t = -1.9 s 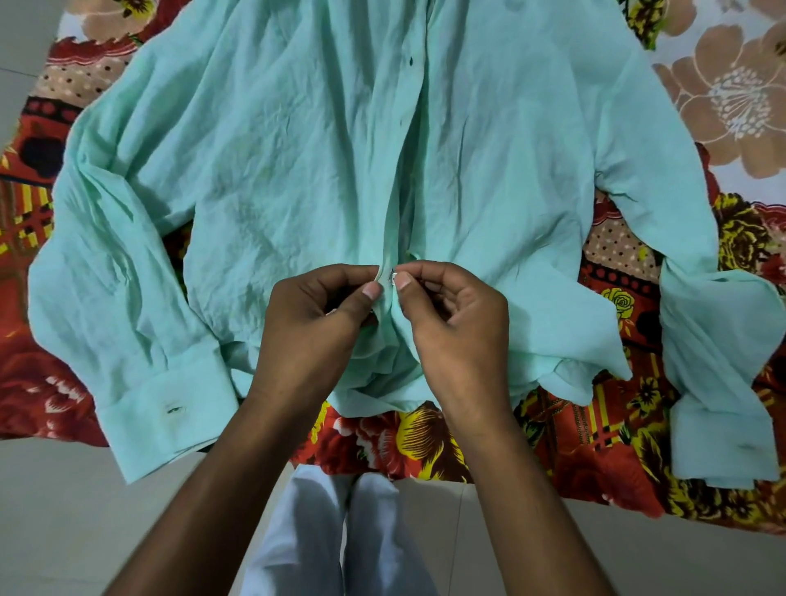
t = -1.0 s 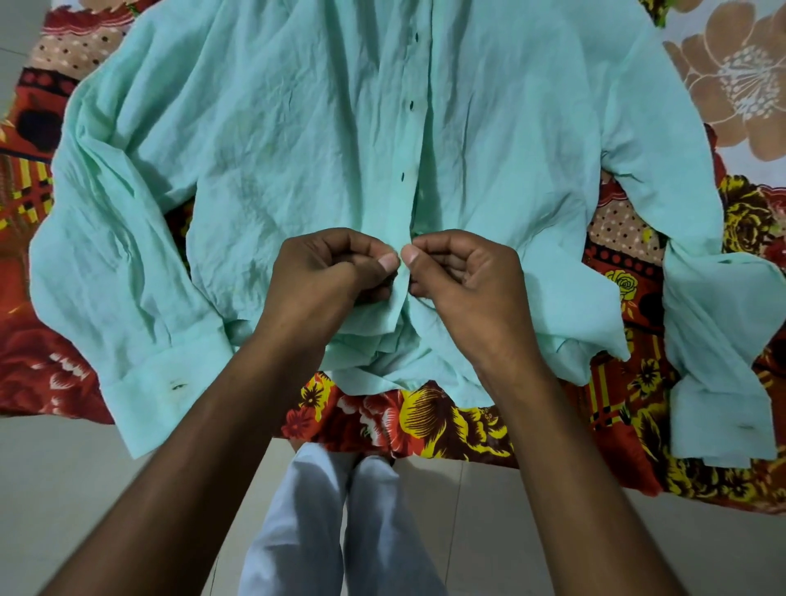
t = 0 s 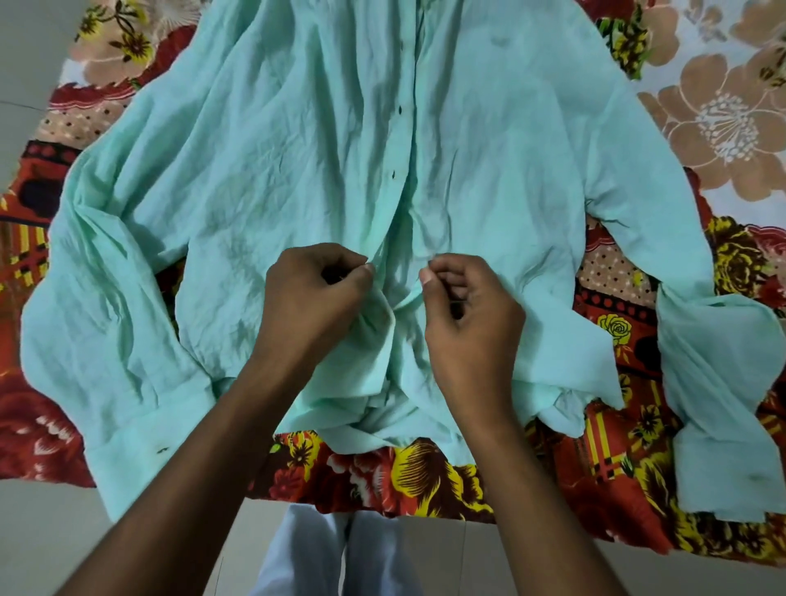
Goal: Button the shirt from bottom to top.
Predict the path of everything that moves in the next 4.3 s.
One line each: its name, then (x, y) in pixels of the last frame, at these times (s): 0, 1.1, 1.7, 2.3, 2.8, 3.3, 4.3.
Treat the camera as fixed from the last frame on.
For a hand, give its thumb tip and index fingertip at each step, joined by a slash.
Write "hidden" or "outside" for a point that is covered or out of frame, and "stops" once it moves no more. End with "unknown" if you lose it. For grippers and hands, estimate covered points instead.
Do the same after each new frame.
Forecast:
left hand: (363, 266)/(372, 274) (380, 253)/(388, 255) (363, 253)/(388, 257) (378, 257)/(381, 258) (381, 252)/(387, 259) (416, 197)/(391, 194) (388, 176)/(390, 176)
right hand: (432, 273)/(432, 268) (403, 250)/(400, 246) (402, 252)/(398, 250) (400, 248)/(395, 245) (414, 256)/(408, 248) (432, 217)/(420, 206) (414, 167)/(409, 173)

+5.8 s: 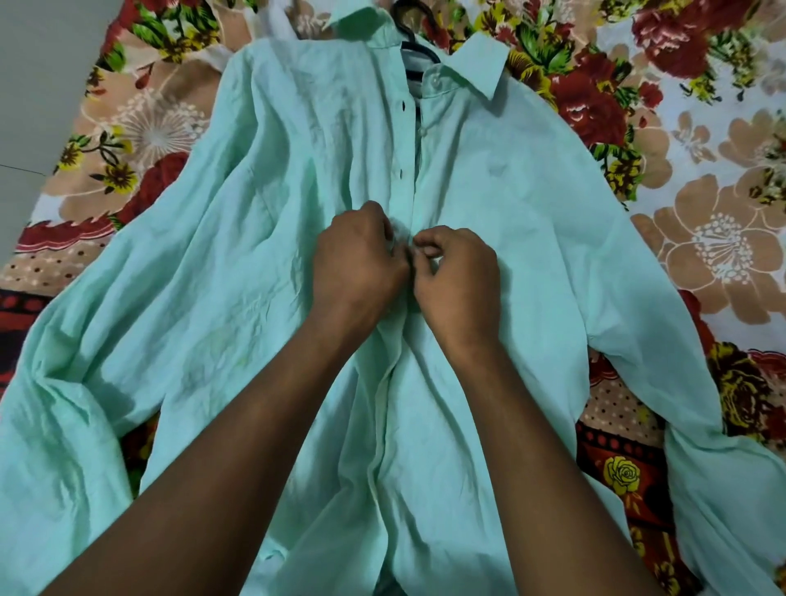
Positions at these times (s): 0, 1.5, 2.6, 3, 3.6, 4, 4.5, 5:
mint green button-up shirt: (393, 320) (388, 312) (392, 305) (392, 306) (394, 306) (392, 311) (391, 315) (392, 299)
left hand: (402, 241)/(387, 237) (374, 229)/(381, 245) (393, 228)/(397, 230) (391, 238)/(393, 239) (395, 234)/(401, 240) (395, 222)/(390, 218) (393, 168)/(396, 176) (401, 162)/(401, 163)
right hand: (415, 246)/(412, 244) (403, 258)/(406, 253) (412, 231)/(409, 224) (412, 229)/(403, 229) (417, 236)/(406, 237) (417, 227)/(428, 233) (412, 194)/(414, 187) (416, 157)/(414, 154)

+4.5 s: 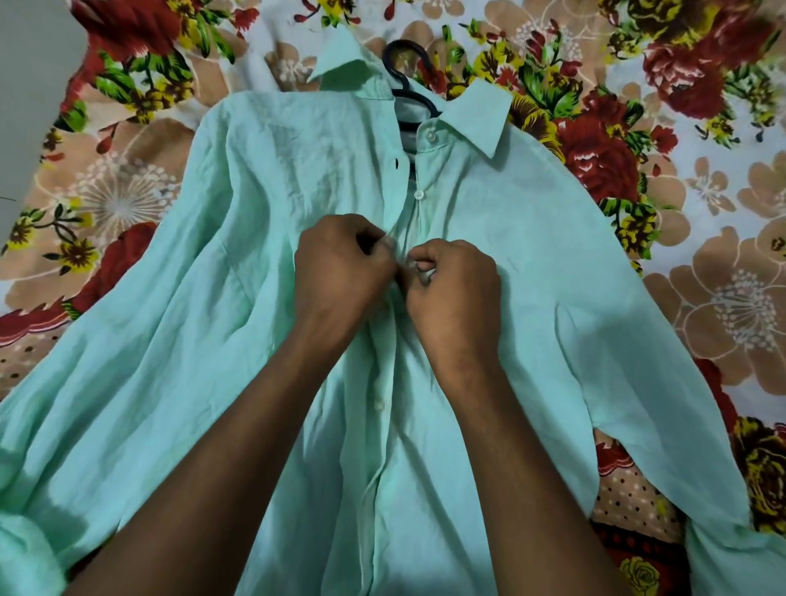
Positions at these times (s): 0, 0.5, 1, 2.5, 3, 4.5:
mint green button-up shirt: (383, 399) (384, 389) (385, 386) (388, 373) (389, 366) (388, 361)
left hand: (385, 237)/(389, 244) (393, 232)/(394, 234) (387, 239)/(402, 244) (401, 153)/(406, 162) (387, 176)/(402, 176) (380, 90)/(381, 112)
right hand: (406, 262)/(409, 253) (410, 226)/(407, 226) (410, 226)/(407, 226) (432, 158)/(429, 152) (410, 164)/(409, 159) (434, 125)/(423, 124)

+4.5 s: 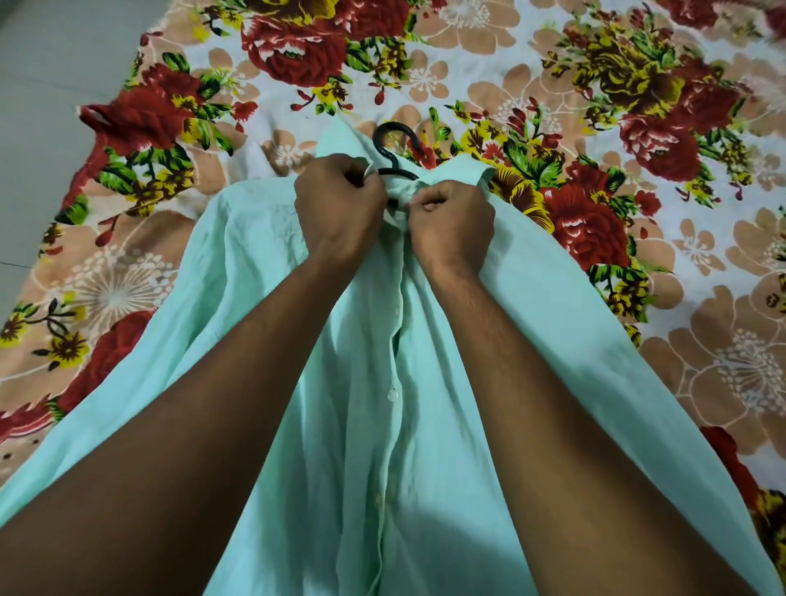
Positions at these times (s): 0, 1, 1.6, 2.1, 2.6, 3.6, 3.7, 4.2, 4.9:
mint green button-up shirt: (386, 449) (389, 452) (388, 454) (385, 454) (364, 513) (364, 513) (364, 513) (346, 518) (354, 517)
left hand: (371, 176)/(373, 194) (377, 212)/(402, 195) (388, 199)/(389, 200) (389, 197)/(384, 204) (334, 245)/(336, 218) outside outside outside outside
right hand: (425, 203)/(414, 202) (407, 201)/(418, 190) (394, 202)/(399, 200) (401, 190)/(412, 217) (375, 247)/(381, 222) outside outside outside outside

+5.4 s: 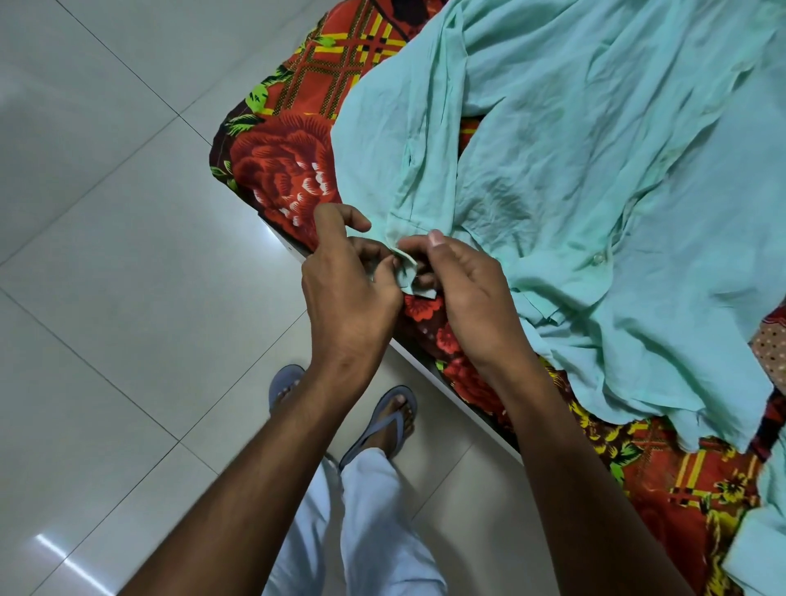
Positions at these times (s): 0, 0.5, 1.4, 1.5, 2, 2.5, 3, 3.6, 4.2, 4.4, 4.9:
mint green button-up shirt: (651, 154) (643, 165) (639, 169) (642, 171) (610, 189) (610, 189) (637, 254) (613, 251) (621, 256) (626, 258) (618, 258)
left hand: (387, 261)/(363, 223) (403, 248)/(361, 222) (374, 257)/(389, 229) (372, 261)/(385, 237) (612, 315)/(645, 281) (772, 522)/outside outside (776, 567)/(770, 569) outside outside (765, 567)/(781, 572)
right hand: (434, 238)/(404, 245) (407, 253)/(427, 238) (421, 246)/(414, 241) (419, 261)/(413, 246) (671, 320)/(677, 294) outside outside (773, 576)/(772, 571) outside outside outside

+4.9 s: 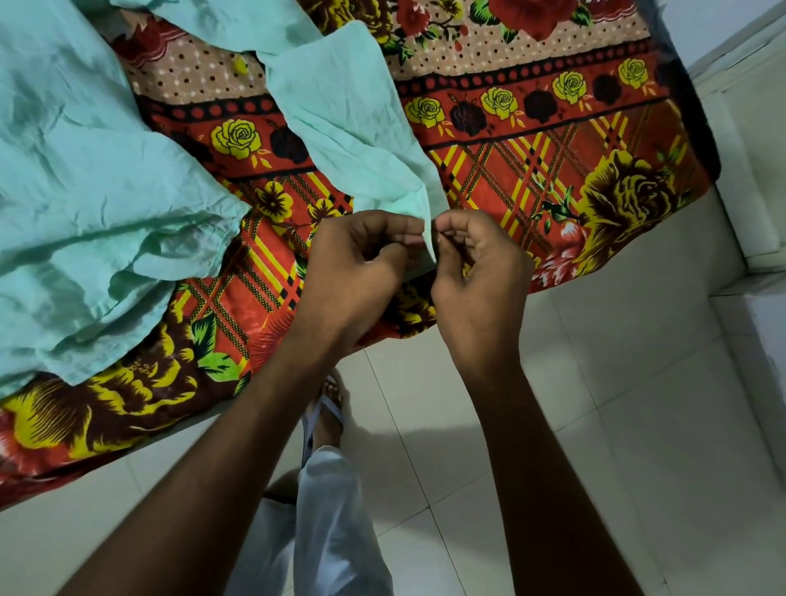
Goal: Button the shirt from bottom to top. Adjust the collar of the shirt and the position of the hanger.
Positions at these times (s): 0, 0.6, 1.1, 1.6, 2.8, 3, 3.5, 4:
mint green button-up shirt: (71, 160) (86, 166) (78, 155) (30, 130) (134, 172) (116, 158) (112, 162) (118, 169)
left hand: (392, 253)/(416, 232) (417, 243)/(416, 244) (422, 223)/(413, 249) (364, 192)/(366, 166) outside outside outside outside
right hand: (446, 236)/(439, 219) (444, 245)/(450, 225) (440, 246)/(447, 219) (400, 188)/(404, 152) outside outside outside outside

